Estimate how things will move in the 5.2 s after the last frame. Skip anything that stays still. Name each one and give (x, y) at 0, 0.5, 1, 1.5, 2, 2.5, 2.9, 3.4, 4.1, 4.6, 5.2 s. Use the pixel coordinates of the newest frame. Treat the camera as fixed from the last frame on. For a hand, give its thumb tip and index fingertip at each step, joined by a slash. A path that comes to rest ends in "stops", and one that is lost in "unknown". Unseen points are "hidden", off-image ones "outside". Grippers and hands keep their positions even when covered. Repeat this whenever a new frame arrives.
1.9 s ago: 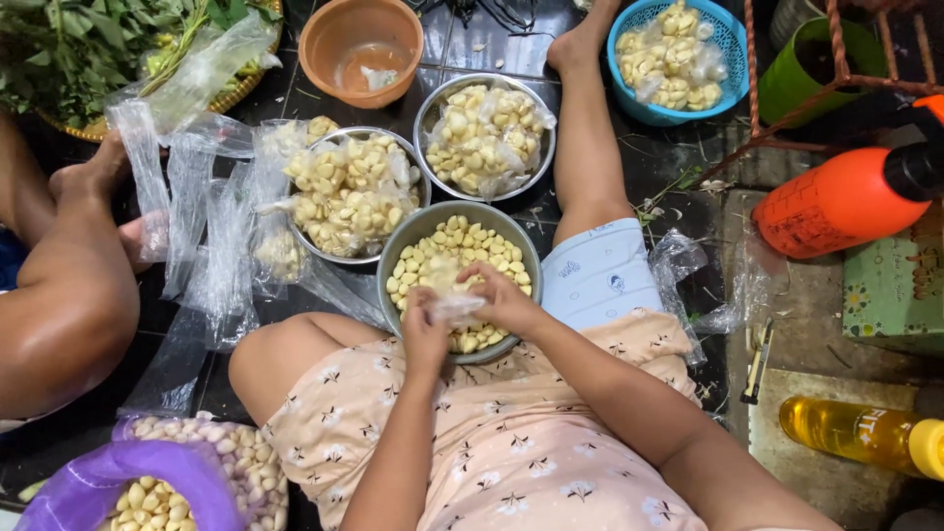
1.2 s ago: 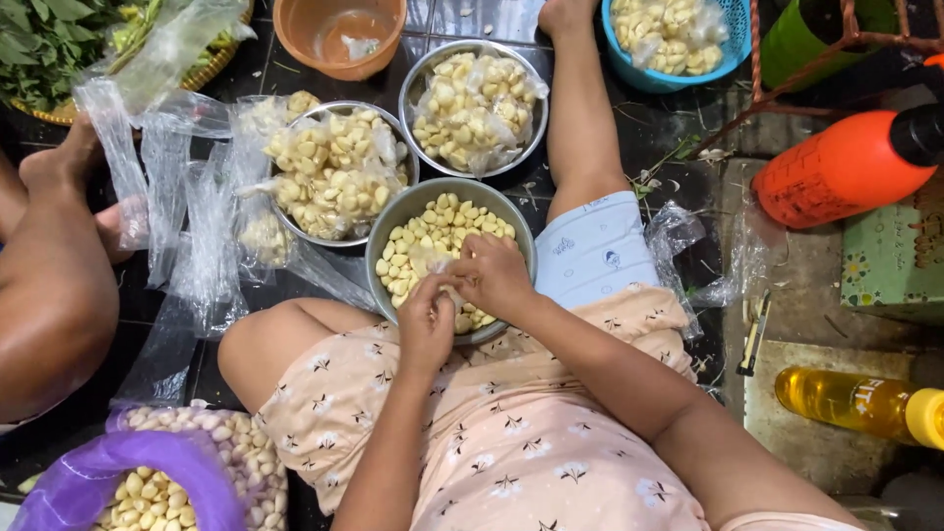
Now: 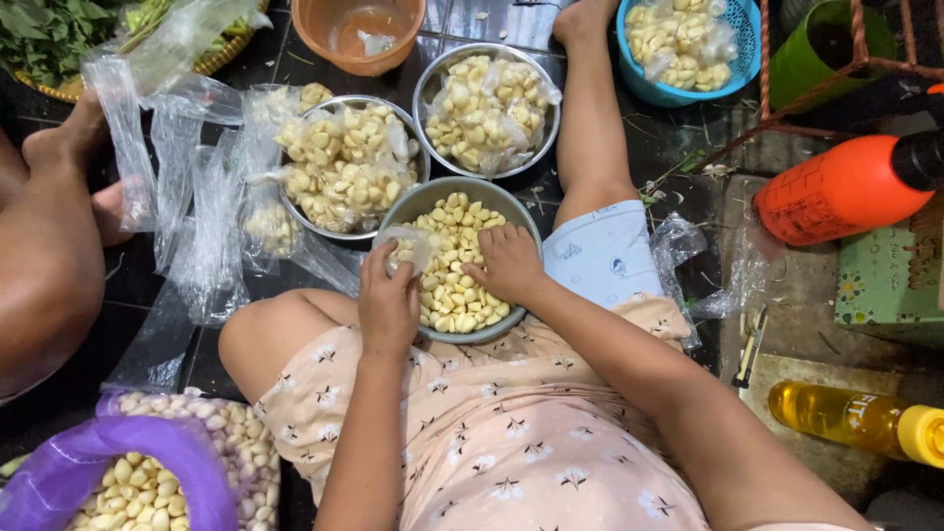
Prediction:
small clear plastic bag of garlic: (407, 251) (399, 237) (385, 234) (397, 226) (412, 255) (445, 270) (440, 266) (443, 264) (400, 256) (393, 257) (411, 256)
left hand: (417, 275)/(409, 275) (405, 261)/(403, 265) (390, 263)/(386, 248) (402, 257)/(395, 243) (411, 283)/(416, 276) (447, 287)/(456, 279) (447, 288)/(454, 279) (449, 290)/(455, 286) (394, 265)/(393, 262) (380, 262)/(387, 265) (378, 269)/(386, 275)
right hand: (461, 269)/(485, 236) (428, 309)/(425, 253) (418, 301)/(423, 246) (415, 288)/(423, 253) (461, 223)/(450, 215) (458, 192)/(443, 191) (445, 208)/(446, 200) (468, 196)/(431, 201) (443, 303)/(438, 255) (425, 311)/(435, 273) (458, 269)/(459, 250)

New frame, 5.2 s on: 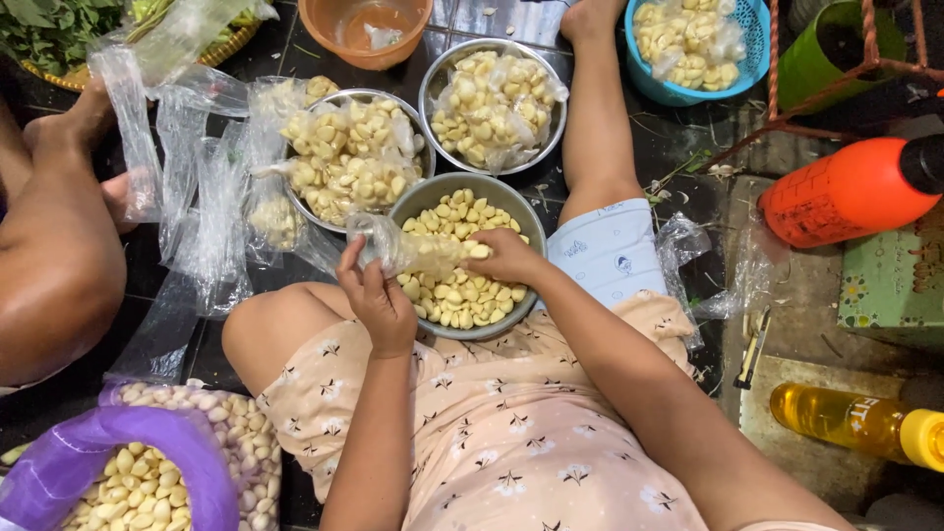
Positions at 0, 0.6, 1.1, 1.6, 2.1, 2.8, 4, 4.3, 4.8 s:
small clear plastic bag of garlic: (416, 251) (417, 251) (439, 257) (439, 256) (430, 261) (422, 260) (463, 291) (472, 272) (476, 270)
left hand: (384, 263)/(391, 268) (416, 269)/(426, 266) (456, 274)/(460, 268) (454, 278)/(456, 273) (443, 284)/(445, 276) (398, 258)/(367, 226) (476, 300)/(450, 279) (453, 275)/(474, 284) (455, 292)/(451, 290)
right hand: (462, 264)/(463, 246) (482, 225)/(476, 220) (445, 250)/(439, 236) (437, 197)/(434, 215) (448, 229)/(397, 219) (407, 247)/(418, 235) (489, 307)/(483, 298) (456, 321)/(458, 307) (477, 281)/(480, 275)

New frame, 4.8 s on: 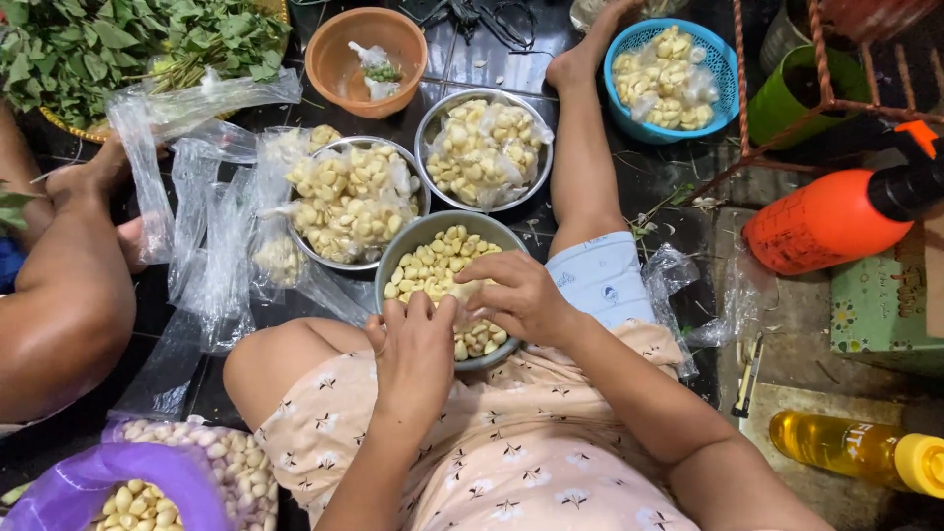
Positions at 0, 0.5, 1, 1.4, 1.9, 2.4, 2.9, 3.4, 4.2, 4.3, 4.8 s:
small clear plastic bag of garlic: (466, 305) (466, 336) (452, 313) (434, 312) (458, 316) (477, 206) (481, 163) stops
empty clear plastic bag: (668, 283) (668, 283) (668, 283) (668, 283) (668, 283) (668, 283) (668, 283) (686, 293) (560, 206) (578, 193) (556, 225)
left hand: (448, 326)/(444, 325) (462, 328)/(466, 324) (436, 321)/(440, 303) (415, 309)/(412, 299) (437, 305)/(435, 304) (457, 285)/(446, 274) (506, 323)/(502, 309) (503, 325)/(505, 314) (282, 253)/(209, 246) (302, 264)/(206, 240) (266, 218)/(181, 181)
right hand: (466, 316)/(469, 309) (454, 289)/(455, 303) (439, 307)/(435, 304) (420, 305)/(412, 308) (455, 299)/(474, 294) (490, 162)/(489, 189) (539, 143)/(537, 121) (668, 334)/(672, 336) (582, 298)/(577, 306) (580, 294)/(574, 304) (566, 299)/(564, 310)

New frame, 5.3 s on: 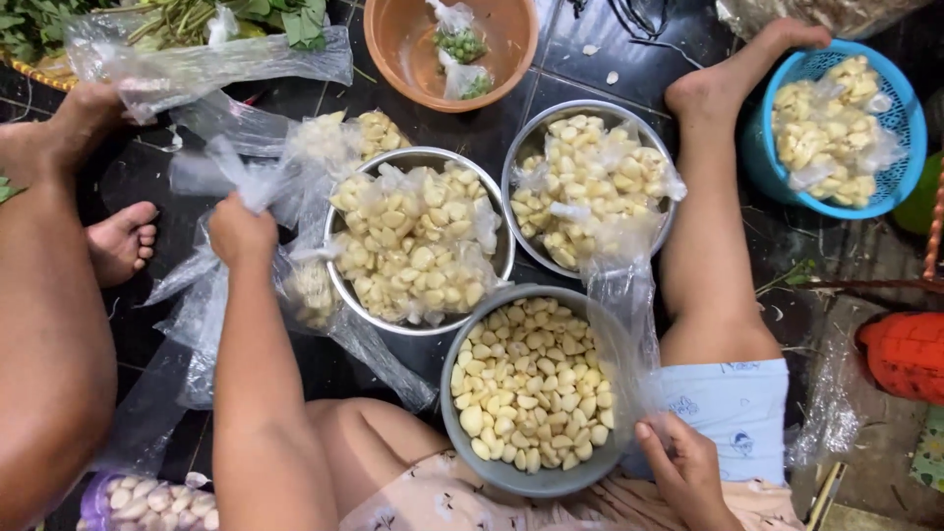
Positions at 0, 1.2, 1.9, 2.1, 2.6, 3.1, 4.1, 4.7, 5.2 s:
empty clear plastic bag: (625, 317) (631, 319) (568, 389) (535, 360) (871, 390) (845, 328) (769, 342) (721, 319) (588, 328)
bunch of empty clear plastic bags: (236, 199) (111, 187) outside (891, 469) (860, 470) stops
few long clear plastic bags: (221, 71) (221, 71) (221, 71) (221, 71) (221, 71) (259, 105) (138, 192) (234, 162) (882, 370)
untied plastic bag of garlic: (325, 140) (325, 140) (325, 140) (325, 140) (325, 140) (325, 140) (252, 191) (318, 167) (272, 165)
left hand: (258, 213)/(248, 211) (118, 209)/(116, 185) outside outside/(842, 443) (356, 166)/(314, 129) (270, 158)/(261, 119) (238, 216)/(158, 185) (377, 269)/(370, 259) outside
right hand: (640, 427)/(635, 434) (652, 434)/(646, 441) (728, 261)/(718, 245) (871, 44)/(841, 23) (836, 434)/(794, 399) (797, 367)/(766, 360) (772, 382)/(740, 394) (673, 393)/(665, 395) (614, 402)/(634, 401)

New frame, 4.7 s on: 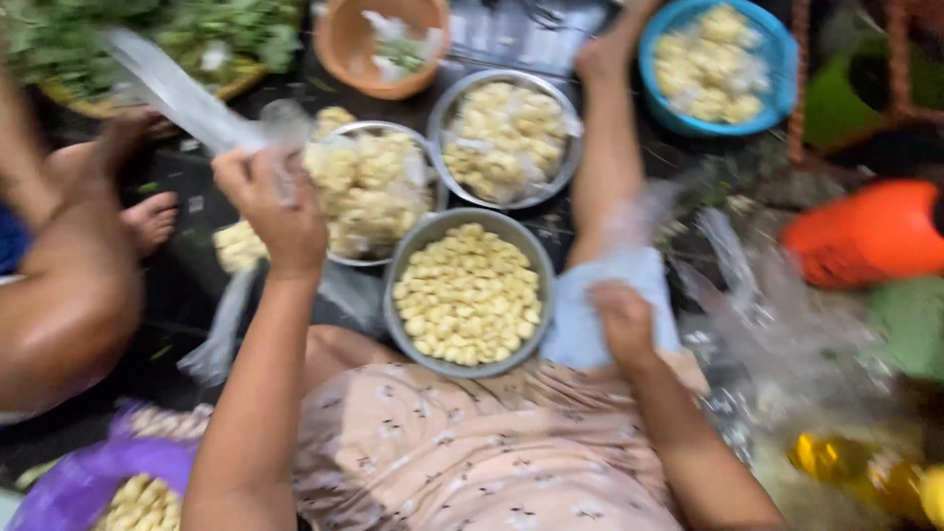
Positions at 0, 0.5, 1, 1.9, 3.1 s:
empty clear plastic bag: (634, 229) (530, 257) (533, 293) (455, 301) (454, 308)
few long clear plastic bags: (199, 106) (777, 246) (759, 257) stops
untied plastic bag of garlic: (288, 148) (261, 161) stops
left hand: (295, 163)/(291, 158) (741, 400)/(804, 367) (495, 346)/(490, 332) (417, 327)/(421, 333) (442, 323)/(427, 314)
right hand: (600, 297)/(593, 301) (554, 317)/(572, 314) (515, 348)/(511, 334) (472, 327)/(464, 311) (463, 364)/(457, 331)

